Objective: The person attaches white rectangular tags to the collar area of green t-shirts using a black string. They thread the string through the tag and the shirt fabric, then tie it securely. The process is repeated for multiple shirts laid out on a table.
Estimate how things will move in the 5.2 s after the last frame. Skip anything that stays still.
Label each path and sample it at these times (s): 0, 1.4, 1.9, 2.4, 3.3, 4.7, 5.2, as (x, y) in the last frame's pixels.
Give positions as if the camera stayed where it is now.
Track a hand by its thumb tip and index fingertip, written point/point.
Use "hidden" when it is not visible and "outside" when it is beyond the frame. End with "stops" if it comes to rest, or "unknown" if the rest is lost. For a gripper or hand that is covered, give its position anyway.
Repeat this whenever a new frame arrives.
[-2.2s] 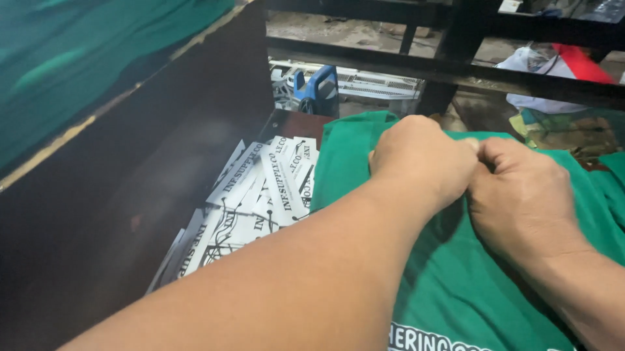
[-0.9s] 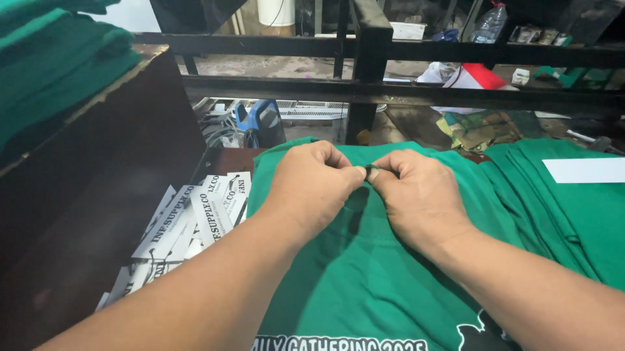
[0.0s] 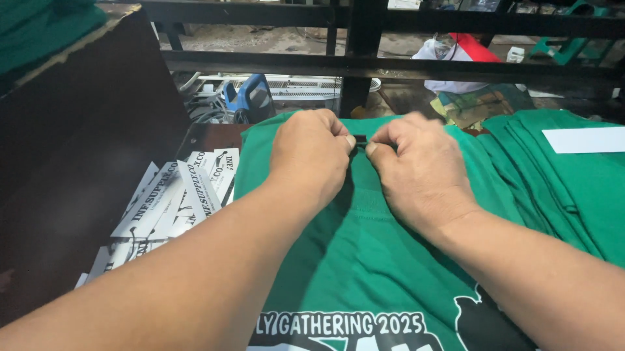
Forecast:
white tag with black string: (199, 192) (195, 195) (205, 194) (248, 172) (258, 165) (307, 139) (317, 145)
left hand: (348, 141)/(346, 151) (344, 137)/(344, 140) (362, 132)/(346, 136) (395, 156)/(373, 118) (445, 201)/(403, 133) (481, 231)/(476, 138) (488, 286)/(464, 283)
right hand: (374, 149)/(373, 154) (373, 141)/(364, 140) (382, 126)/(387, 132) (425, 127)/(426, 124) (456, 135)/(457, 122) (476, 164)/(482, 156) (533, 207)/(522, 195)

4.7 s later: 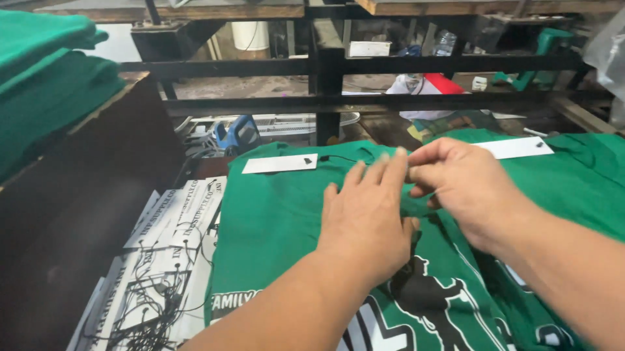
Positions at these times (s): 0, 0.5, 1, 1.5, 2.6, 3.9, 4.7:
green printed t-shirt: (337, 273) (337, 273) (337, 273) (337, 273) (337, 273) (351, 284) (594, 251)
white tag with black string: (280, 164) (286, 167) (290, 166) (290, 166) (290, 166) (287, 168) (486, 136)
left hand: (413, 223)/(400, 153) (423, 266)/(405, 265) (470, 332)/(422, 241) outside/(441, 260) (446, 328)/(437, 289) (395, 257)/(380, 281) outside
right hand: (405, 173)/(408, 166) (449, 201)/(442, 193) (446, 243)/(459, 247) (460, 248)/(462, 252) (472, 245)/(481, 259) (382, 153)/(377, 146) (590, 111)/(610, 91)

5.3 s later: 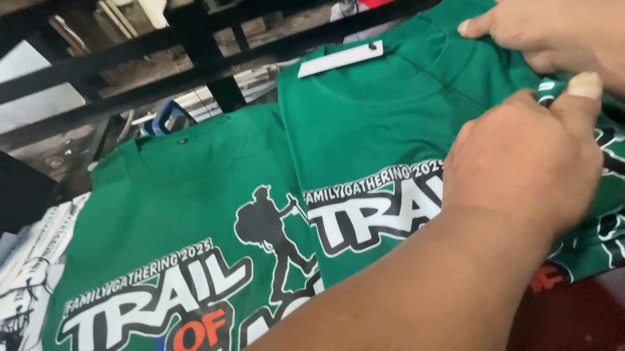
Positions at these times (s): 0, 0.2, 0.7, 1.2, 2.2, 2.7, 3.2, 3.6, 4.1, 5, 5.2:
green printed t-shirt: (435, 161) (435, 160) (473, 146) (463, 159) (357, 175) stops
white tag with black string: (341, 59) (340, 59) (376, 45) (373, 53) (377, 45) stops
white tag with black string: hidden hidden hidden hidden hidden hidden outside outside outside (104, 195) (97, 198)
left hand: (578, 76)/(547, 127) (572, 98)/(536, 141) outside/(598, 137) (525, 61)/(476, 87) (43, 254)/(41, 245) outside/(9, 280) outside outside outside (49, 218)/(66, 211) (98, 201)/(83, 155)
right hand: (459, 20)/(509, 27) (457, 37)/(479, 19) (499, 7)/outside (494, 57)/outside (190, 206)/(199, 165) (188, 208)/(200, 168) (157, 199)/(164, 176) outside (60, 190)/(71, 193) (234, 144)/(231, 136) (201, 187)/(204, 170)

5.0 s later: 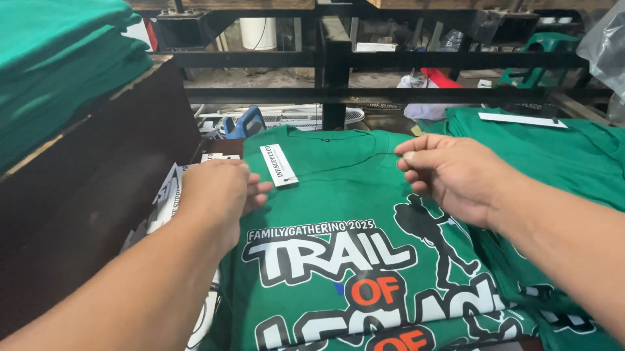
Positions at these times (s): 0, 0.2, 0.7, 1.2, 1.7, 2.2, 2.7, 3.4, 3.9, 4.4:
green printed t-shirt: (356, 234) (356, 234) (356, 234) (356, 234) (356, 234) (356, 234) (359, 240) (358, 241) (357, 240) (352, 260)
white tag with black string: (278, 165) (285, 165) (280, 165) (280, 158) (278, 165) (279, 163) (276, 154) (276, 161) (276, 166) (266, 179)
left hand: (243, 168)/(240, 168) (311, 166)/(304, 129) (373, 202)/(365, 183) (328, 200)/(329, 203) (315, 185)/(316, 198) (330, 187)/(330, 202) (305, 183)/(310, 195) (321, 155)/(322, 161) (318, 176)/(318, 186) (331, 175)/(326, 189)
right hand: (406, 158)/(401, 152) (377, 182)/(374, 171) (364, 194)/(365, 180) (351, 203)/(348, 178) (357, 214)/(355, 187) (348, 181)/(350, 191) (378, 308)/(336, 272) (362, 318)/(334, 272) (378, 285)/(356, 266) (414, 306)/(383, 293)

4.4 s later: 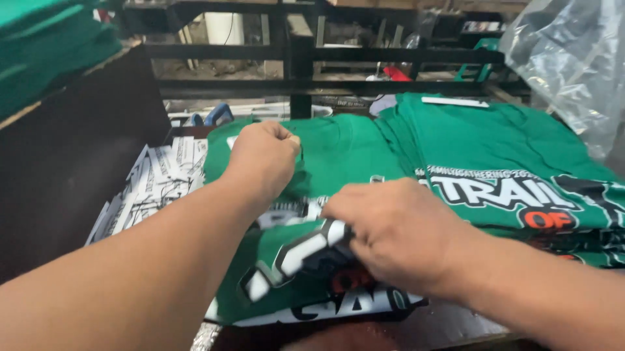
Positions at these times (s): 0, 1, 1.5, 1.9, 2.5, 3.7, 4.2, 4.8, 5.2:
green printed t-shirt: (312, 207) (321, 234) (315, 235) (316, 227) stops
white tag with black string: (235, 146) (254, 181) (250, 174) (233, 165) (236, 169) (246, 175) (243, 176) (225, 166) (223, 169)
left hand: (294, 143)/(290, 154) (282, 114)/(287, 119) (283, 125)/(289, 127) (273, 132)/(284, 132) (298, 140)/(298, 142) (293, 143)/(293, 148) (297, 140)/(295, 147) (277, 128)/(279, 134) (280, 125)/(281, 132)
right hand: (362, 236)/(338, 229) (288, 129)/(288, 121) (291, 132)/(290, 131) (291, 135)/(294, 132) (295, 132)/(306, 125) (302, 141)/(311, 123) (302, 138)/(309, 125) (302, 136)/(308, 127) (303, 136)/(301, 135)

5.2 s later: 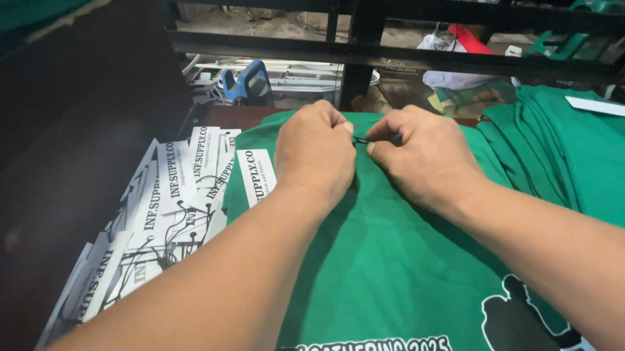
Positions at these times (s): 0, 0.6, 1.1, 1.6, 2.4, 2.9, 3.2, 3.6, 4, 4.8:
left hand: (345, 126)/(344, 137) (335, 136)/(341, 137) (343, 126)/(344, 137) (343, 125)/(347, 135) (334, 127)/(345, 141) (332, 127)/(347, 138) (334, 127)/(349, 138) (332, 128)/(349, 137) (334, 124)/(345, 135) (331, 130)/(347, 137)
right hand: (375, 147)/(370, 142) (369, 132)/(369, 138) (377, 144)/(373, 134) (374, 141)/(374, 144) (374, 136)/(373, 142) stops

